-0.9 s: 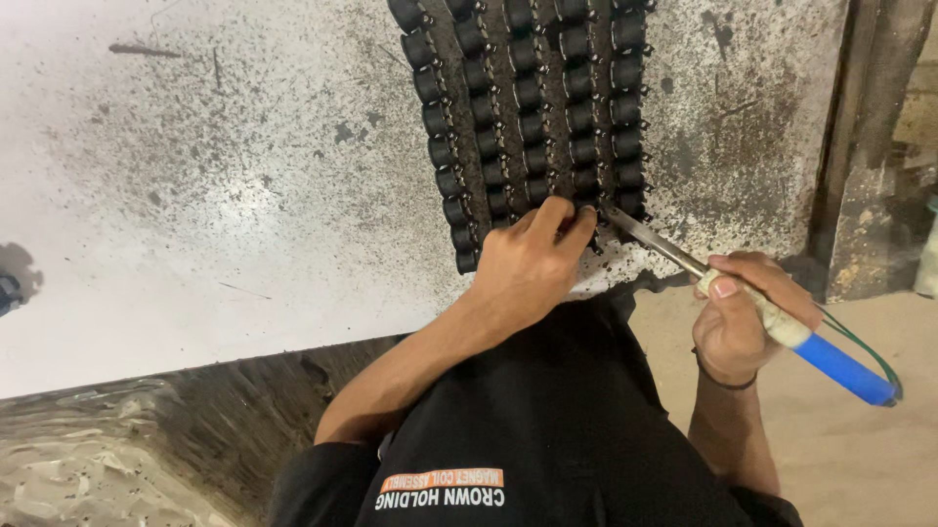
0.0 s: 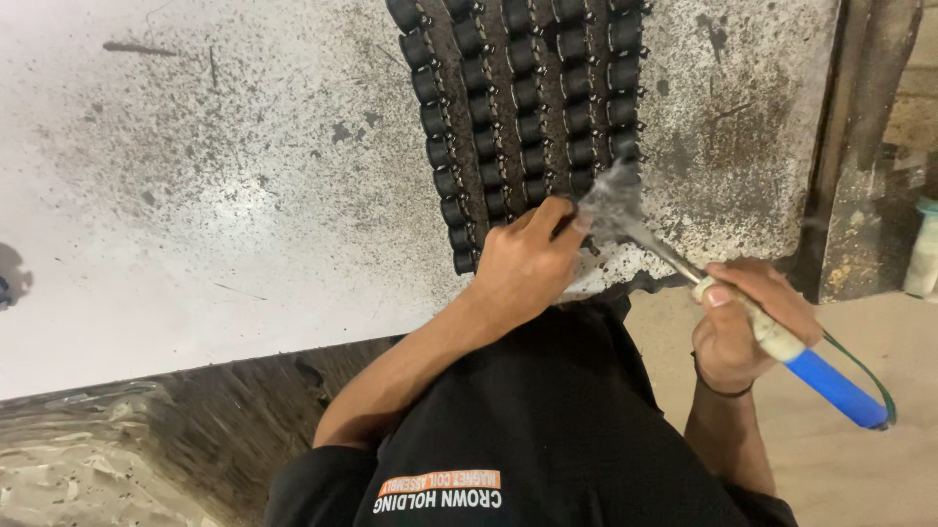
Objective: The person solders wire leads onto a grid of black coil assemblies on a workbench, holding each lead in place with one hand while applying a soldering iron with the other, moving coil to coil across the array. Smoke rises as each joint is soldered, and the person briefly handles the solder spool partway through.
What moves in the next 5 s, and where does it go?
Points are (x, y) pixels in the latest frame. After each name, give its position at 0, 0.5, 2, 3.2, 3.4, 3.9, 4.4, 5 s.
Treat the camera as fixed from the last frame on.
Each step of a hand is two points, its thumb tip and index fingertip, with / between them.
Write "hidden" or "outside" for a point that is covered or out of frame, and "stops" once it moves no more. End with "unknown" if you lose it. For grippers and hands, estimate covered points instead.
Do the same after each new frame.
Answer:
soldering iron with blue and cream handle: (747, 315) (740, 313) (760, 261) (784, 252) (763, 252) (758, 234) (748, 250) (755, 238)
left hand: (577, 251)/(585, 215) (572, 240)/(584, 208) (570, 214)/(583, 182) (564, 237)/(591, 209) (564, 168)/(589, 114) (575, 179)/(587, 152) (571, 181)/(586, 161) (571, 171)/(582, 149)
right hand: (718, 289)/(726, 269) (718, 291)/(742, 274) (741, 244)/(732, 232) (777, 234)/(769, 220) (747, 236)/(769, 218) (740, 213)/(741, 200) (733, 228)/(748, 209) (744, 224)/(766, 206)

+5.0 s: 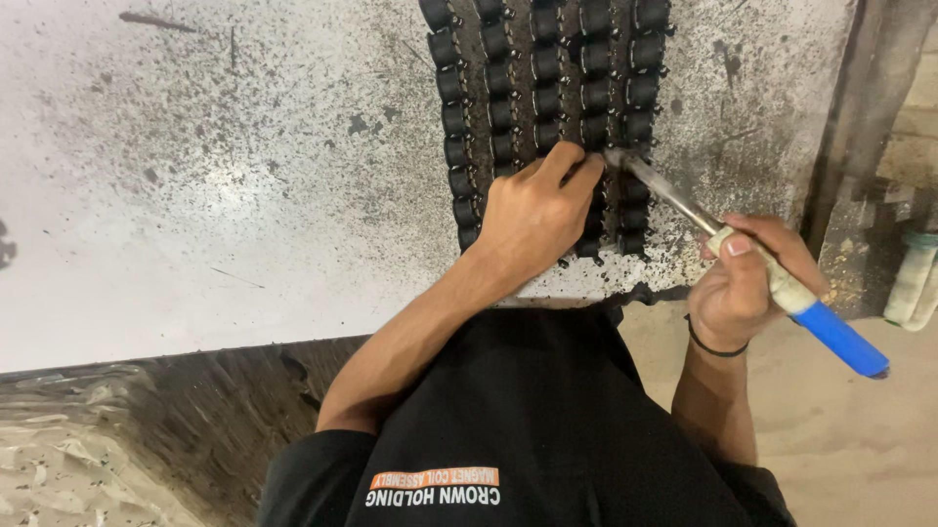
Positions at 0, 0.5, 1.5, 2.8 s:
soldering iron with blue and cream handle: (750, 259) (782, 258) (744, 227) (773, 214)
left hand: (579, 182)/(592, 161) (596, 219)/(614, 180) (585, 151)/(598, 134) (602, 130)/(670, 78)
right hand: (742, 245)/(763, 229) (776, 239)/(788, 224) (736, 204)/(727, 192) (764, 180)/(790, 158)

